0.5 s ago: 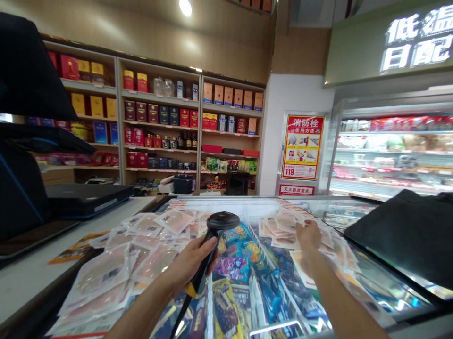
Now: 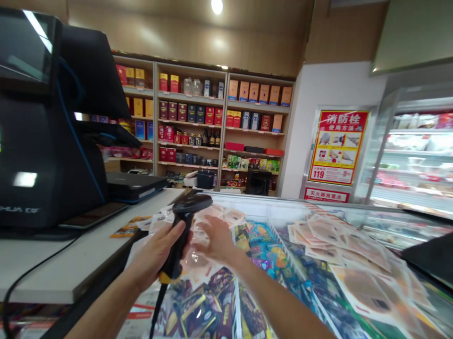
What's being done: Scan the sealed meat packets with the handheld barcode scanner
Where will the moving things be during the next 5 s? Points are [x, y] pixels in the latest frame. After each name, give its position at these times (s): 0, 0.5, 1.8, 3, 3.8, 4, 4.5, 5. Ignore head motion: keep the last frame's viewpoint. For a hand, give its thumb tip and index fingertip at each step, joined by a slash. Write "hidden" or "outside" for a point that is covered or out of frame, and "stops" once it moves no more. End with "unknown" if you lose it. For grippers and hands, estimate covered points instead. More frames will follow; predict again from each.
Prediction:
black handheld barcode scanner: [184, 222] [167, 219] [232, 235] [239, 238] [225, 236] [226, 237] [233, 242] [240, 248]
sealed meat packet: [198, 261] [257, 255] [257, 255] [257, 255] [259, 256] [264, 229] [274, 223] [274, 221]
left hand: [187, 223]/[192, 233] [170, 223]/[177, 225] [231, 236]/[232, 249] [242, 241]/[239, 256] [228, 238]/[227, 251] [229, 238]/[229, 253] [235, 244]/[233, 259] [241, 252]/[238, 269]
right hand: [198, 245]/[199, 226] [157, 263]/[157, 242] unknown

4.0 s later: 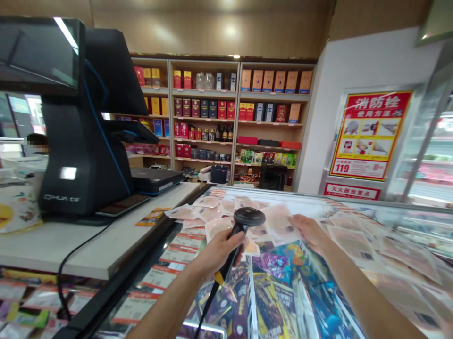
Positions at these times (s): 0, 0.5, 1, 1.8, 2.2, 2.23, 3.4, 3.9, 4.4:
black handheld barcode scanner: [241, 231] [249, 236] [256, 243] [252, 238] [266, 241] [267, 241] [231, 228] [248, 232] [246, 234]
sealed meat packet: [281, 224] [292, 218] [293, 217] [316, 219] [357, 236] [360, 237] [370, 252] stops
sealed meat packet: hidden hidden hidden hidden hidden hidden [264, 232] [285, 216] [296, 225]
left hand: [245, 232]/[245, 246] [251, 238]/[250, 252] [258, 246]/[255, 263] [254, 239]/[252, 254] [270, 243]/[265, 261] [270, 243]/[266, 261] [233, 230]/[233, 242] [249, 235]/[249, 248] [248, 237]/[245, 249]
right hand: [289, 220]/[289, 224] [300, 218]/[299, 218] [301, 217]/[300, 218] [325, 216]/[326, 215] [370, 235]/[373, 231] [374, 237]/[378, 233] [270, 230]/[275, 233] [297, 214]/[293, 216] unknown

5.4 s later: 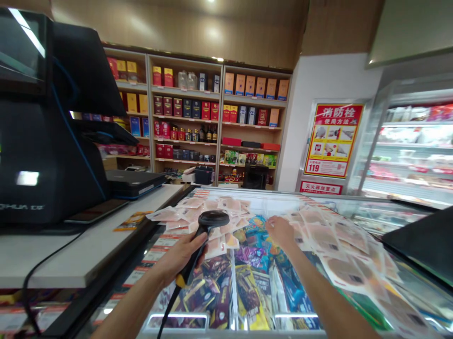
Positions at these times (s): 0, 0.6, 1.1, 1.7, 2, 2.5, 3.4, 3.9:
black handheld barcode scanner: [206, 233] [201, 214] [201, 212] [210, 219] [223, 219] [241, 217] [212, 210] [206, 208]
sealed meat packet: hidden hidden [231, 207] [249, 212] [260, 214] [275, 214] [301, 215] hidden
left hand: [207, 233]/[207, 250] [205, 213]/[204, 225] [203, 212]/[203, 223] [213, 219]/[212, 231] [225, 219]/[226, 231] [243, 217]/[244, 230] [216, 209]/[215, 221] [207, 212]/[207, 224]
right hand: [269, 223]/[269, 224] [240, 207]/[242, 207] [231, 207]/[234, 203] [255, 209]/[257, 211] [268, 211]/[269, 213] unknown

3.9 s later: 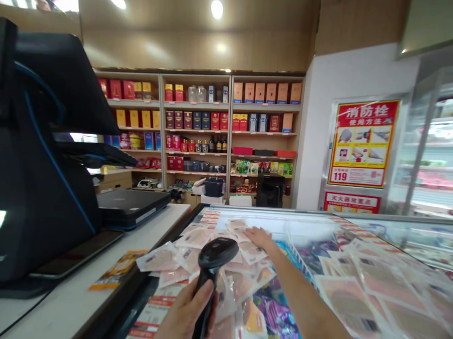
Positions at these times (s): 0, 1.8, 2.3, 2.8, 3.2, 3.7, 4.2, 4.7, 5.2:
black handheld barcode scanner: [212, 270] outside outside [263, 332] [238, 322] [217, 314] [198, 320] [195, 331] outside
sealed meat packet: [244, 233] hidden hidden [306, 274] [298, 288] [318, 278] [324, 280] [324, 280] hidden
sealed meat packet: hidden hidden hidden hidden hidden hidden hidden [260, 252] [284, 260]
left hand: [213, 282]/[214, 301] outside outside outside [244, 329]/outside [221, 319]/outside [205, 325]/outside [199, 337]/outside outside

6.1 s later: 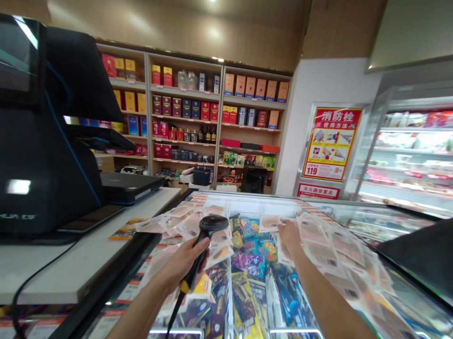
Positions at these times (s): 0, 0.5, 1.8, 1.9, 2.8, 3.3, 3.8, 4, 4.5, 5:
black handheld barcode scanner: [207, 236] [192, 239] [177, 244] [171, 243] [182, 238] [211, 240] [214, 237] [209, 236] [184, 240] [178, 240]
sealed meat packet: hidden hidden [220, 223] [219, 222] [233, 219] [251, 223] [272, 224] stops
left hand: [210, 239]/[208, 253] [195, 239]/[192, 255] [181, 244]/[179, 260] [176, 244]/[174, 260] [186, 239]/[185, 254] [213, 242]/[212, 254] [218, 239]/[214, 252] [212, 237]/[211, 249] [187, 240]/[186, 254] [182, 242]/[182, 254]
right hand: [281, 225]/[281, 223] [245, 230]/[244, 237] [225, 224]/[230, 227] [224, 220]/[229, 223] [244, 220]/[243, 220] [263, 225]/[263, 225] [284, 222]/[280, 218] [283, 224]/[278, 219] [233, 228]/[234, 236] [232, 225]/[234, 226]

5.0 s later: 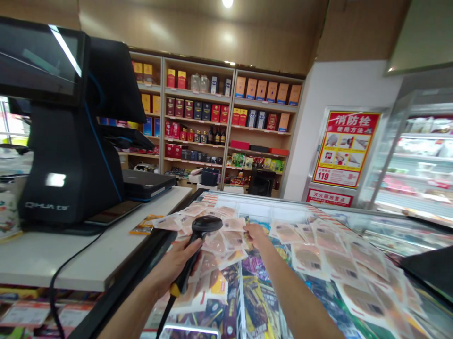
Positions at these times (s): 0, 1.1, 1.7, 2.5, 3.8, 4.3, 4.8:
black handheld barcode scanner: [199, 238] [235, 240] [238, 234] [218, 233] [233, 243] [234, 241] [237, 239]
sealed meat packet: [235, 236] [273, 222] [277, 219] [299, 228] [299, 228] hidden hidden
sealed meat packet: hidden hidden hidden [235, 239] [267, 223] [283, 223] [304, 228]
left hand: [203, 240]/[202, 252] [238, 240]/[235, 252] [241, 235]/[239, 246] [221, 234]/[219, 247] [236, 245]/[232, 258] [237, 243]/[233, 255] [242, 240]/[237, 251]
right hand: [244, 227]/[247, 228] [283, 226]/[283, 225] [288, 222]/[288, 222] [275, 224]/[275, 222] [273, 220]/[272, 222] [289, 221]/[287, 225] [314, 225]/[311, 221]

